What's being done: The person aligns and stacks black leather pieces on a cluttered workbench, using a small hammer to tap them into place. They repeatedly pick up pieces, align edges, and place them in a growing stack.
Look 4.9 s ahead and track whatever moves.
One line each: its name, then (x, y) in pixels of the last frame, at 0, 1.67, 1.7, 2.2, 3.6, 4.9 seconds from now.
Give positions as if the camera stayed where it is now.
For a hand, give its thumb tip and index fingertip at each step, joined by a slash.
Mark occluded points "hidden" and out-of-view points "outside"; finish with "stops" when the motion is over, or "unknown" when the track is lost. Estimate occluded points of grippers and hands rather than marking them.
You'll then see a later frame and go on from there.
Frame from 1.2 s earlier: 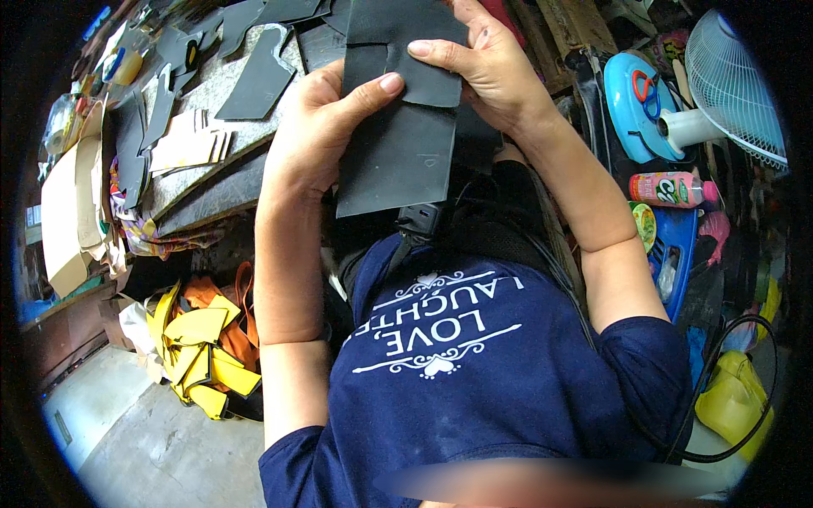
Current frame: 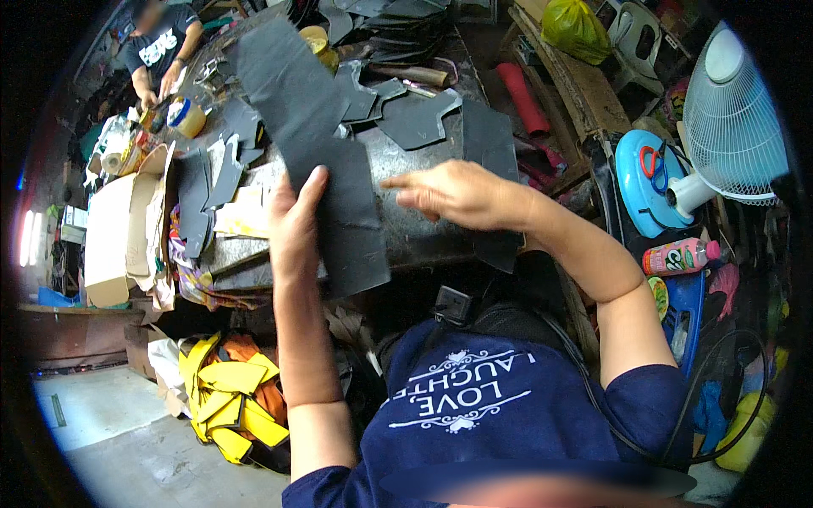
long notched black leather piece: (320, 146) (300, 187) (300, 189) (337, 207) (322, 238) (348, 172)
wooden-handled hammer: (404, 74) hidden hidden hidden (366, 131) (340, 145)
left hand: (321, 165)/(320, 150) (298, 203)/(293, 179) (297, 206)/(291, 182) (323, 233)/(308, 203) (302, 264)/(288, 251) (317, 202)/(298, 187)
right hand: (406, 200)/(389, 183) (370, 39)/(372, 16) (369, 35)/(372, 12) outside (379, 150)/(365, 125) (358, 158)/(342, 130)

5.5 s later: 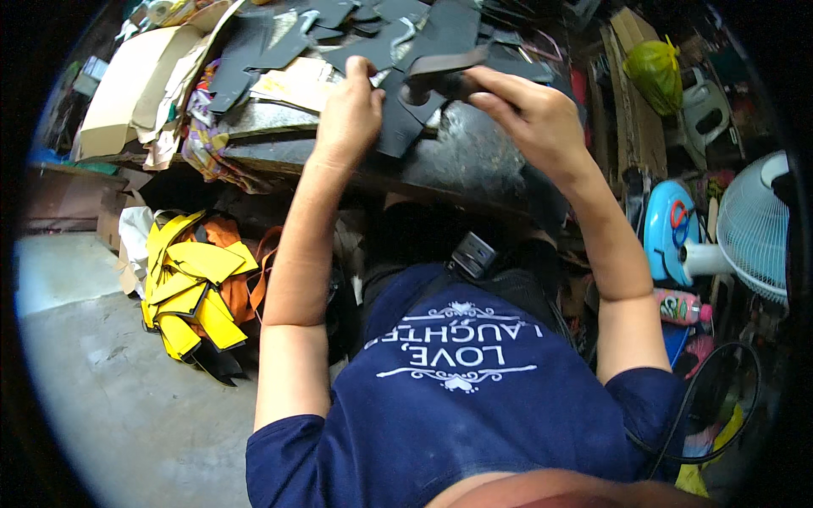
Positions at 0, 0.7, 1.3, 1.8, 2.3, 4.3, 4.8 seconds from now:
long notched black leather piece: (428, 61) (378, 4) (473, 74) outside outside hidden hidden
wooden-handled hammer: (460, 85) (425, 102) (429, 100) stops
left hand: (380, 89)/(366, 69) (314, 50)/(312, 15) (426, 87)/(413, 55) (422, 125)/(417, 101) (416, 122)/(411, 102) unknown
right hand: (476, 100)/(468, 71) (422, 116)/(434, 86) (502, 65)/(509, 31) outside outside unknown

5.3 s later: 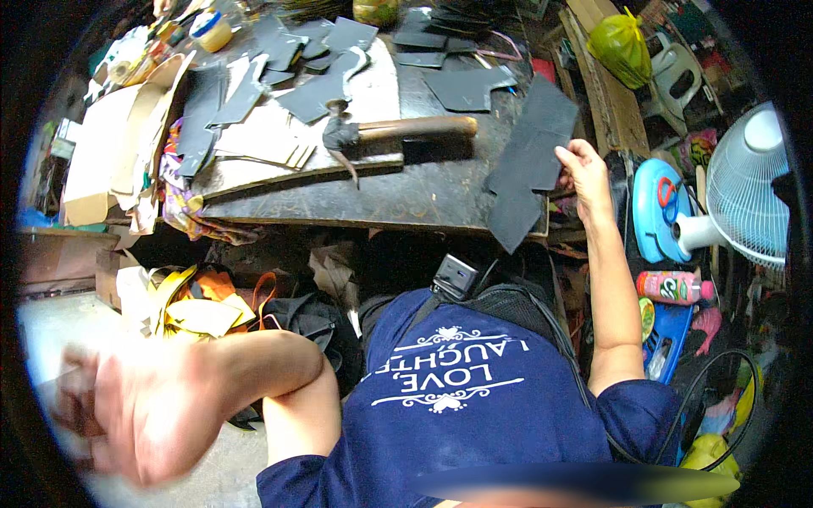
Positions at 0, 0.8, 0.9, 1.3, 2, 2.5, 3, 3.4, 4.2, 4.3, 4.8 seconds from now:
long notched black leather piece: (530, 159) (555, 93) (576, 88) (566, 114) (511, 86) (488, 103) (486, 106) (490, 103) (476, 96) (484, 94) (484, 101)
short black leather piece with curved edge: (318, 93) (341, 65) (343, 65) (335, 72) (421, 201) (422, 226) (425, 227) (428, 220) (447, 208) (449, 203) (456, 217)
left hand: (93, 425)/(49, 353) (342, 88)/(322, 75) (342, 86)/(320, 72) (327, 80)/(315, 62) (434, 150)/(438, 128) (436, 162)/(442, 133) (440, 156)/(446, 130) (450, 120)/(460, 132) (459, 120)/(462, 122) (456, 141)/(462, 130) (459, 180)/(465, 147)
right hand: (557, 144)/(561, 147) (563, 109)/(552, 95) (574, 114)/(558, 97) (557, 144)/(552, 113) (500, 110)/(501, 74) (479, 118)/(480, 83) (480, 118)/(481, 91) (482, 112)/(478, 84) (490, 133)/(485, 98) (497, 131)/(492, 95) (496, 130)/(493, 88)

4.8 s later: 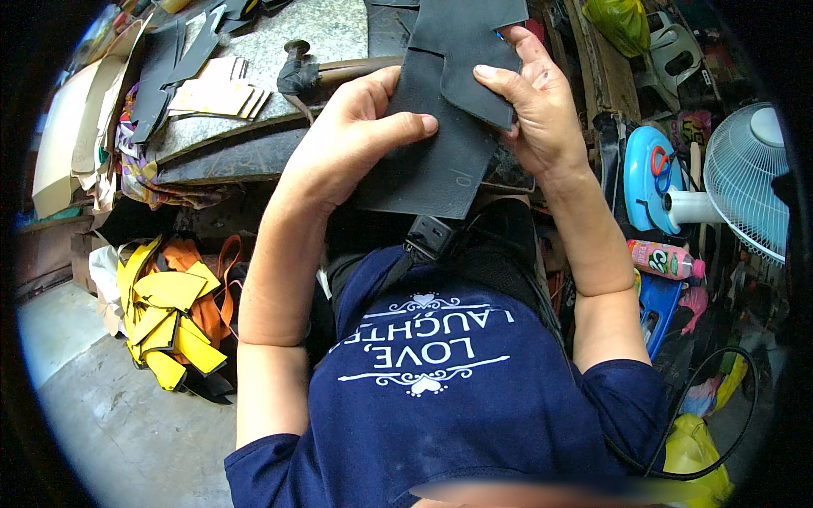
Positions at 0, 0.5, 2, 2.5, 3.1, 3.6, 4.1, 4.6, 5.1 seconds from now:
wooden-handled hammer: (338, 74) (338, 74) (338, 74) (338, 74) (432, 6) outside (353, 57) (364, 41) (354, 48)
long notched black leather piece: (467, 32) (456, 47) (427, 40) (356, 28) (295, 105) (310, 98) (334, 86) (335, 83) (354, 43)
short black leather piece with curved edge: (429, 165) (423, 170) (393, 171) (346, 180) (279, 245) (287, 240) (303, 204) (297, 194) (326, 136)
left hand: (434, 122)/(443, 87) (437, 98)/(442, 93) (409, 68)/(411, 57) (312, 65)/(328, 60) (265, 143)/(275, 150) (282, 132)/(289, 146) (305, 104)/(309, 114) (287, 149)/(276, 149) (304, 102)/(285, 92)
right hand: (481, 68)/(479, 25) (457, 69)/(477, 16) (429, 140)/(457, 154) (373, 161)/(399, 147) (458, 31)/(450, 6) (413, 29)/outside (382, 63)/(371, 32) (396, 52)/(383, 26) (396, 57)/(379, 27)

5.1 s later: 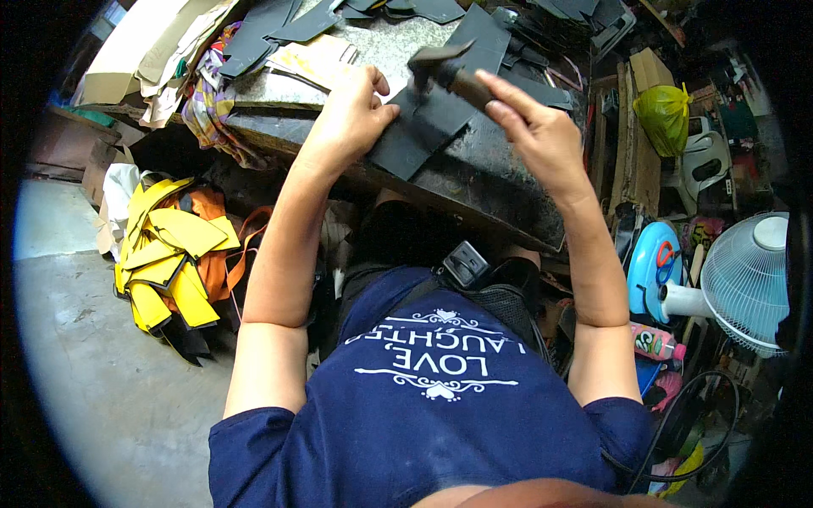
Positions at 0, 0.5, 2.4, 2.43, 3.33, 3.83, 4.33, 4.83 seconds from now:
wooden-handled hammer: (466, 85) (516, 70) (483, 80) (486, 78) (529, 149) stops
long notched black leather piece: (455, 79) (452, 78) (435, 100) (437, 99) (534, 61) (599, 16) outside outside
short black leather piece with curved edge: (401, 147) (407, 135) (367, 187) (365, 188) (467, 193) (559, 121) (539, 4) outside
left hand: (395, 111)/(381, 95) (393, 93)/(388, 77) (341, 142)/(329, 134) (339, 143)/(326, 134) (402, 141)/(395, 118) (428, 112)/(429, 84) (422, 114)/(420, 97) (425, 115)/(421, 101)
right hand: (494, 106)/(487, 75) (507, 114)/(505, 79) (501, 91)/(499, 67) (497, 94)/(496, 72) (551, 160)/(523, 142) (598, 48)/(595, 23) (573, 12)/(598, 22) (548, 34)/(551, 17)

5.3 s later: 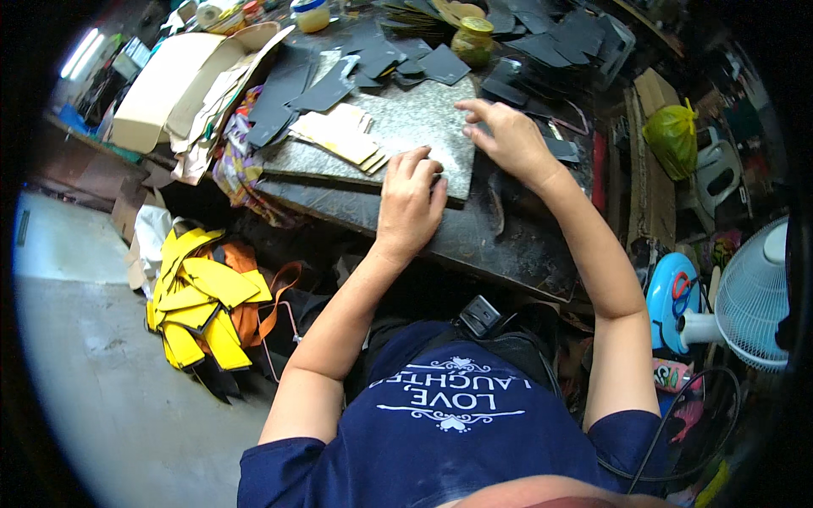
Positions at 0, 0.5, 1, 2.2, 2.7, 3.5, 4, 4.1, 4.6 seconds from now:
long notched black leather piece: (280, 95) (280, 95) (283, 90) (522, 140) (599, 182) (601, 189) stops
yellowish glue-coated cutout: (335, 136) (335, 136) (335, 136) hidden hidden (351, 131) (419, 124) stops
left hand: (441, 181)/(436, 169) (449, 185)/(444, 170) (290, 126)/(260, 125) (470, 234)/(463, 206) (466, 169)/(465, 152) (407, 179)/(381, 147) (442, 173)/(427, 140) (425, 154)/(395, 116) (383, 189)/(384, 169)
right hand: (471, 130)/(463, 105) (455, 144)/(450, 128) (454, 141)/(451, 128) (516, 169)/(521, 180) (584, 205)/(586, 197) (591, 207)/(591, 227) (591, 204)/(590, 226) (591, 206)/(589, 218) (586, 209)/(580, 219)

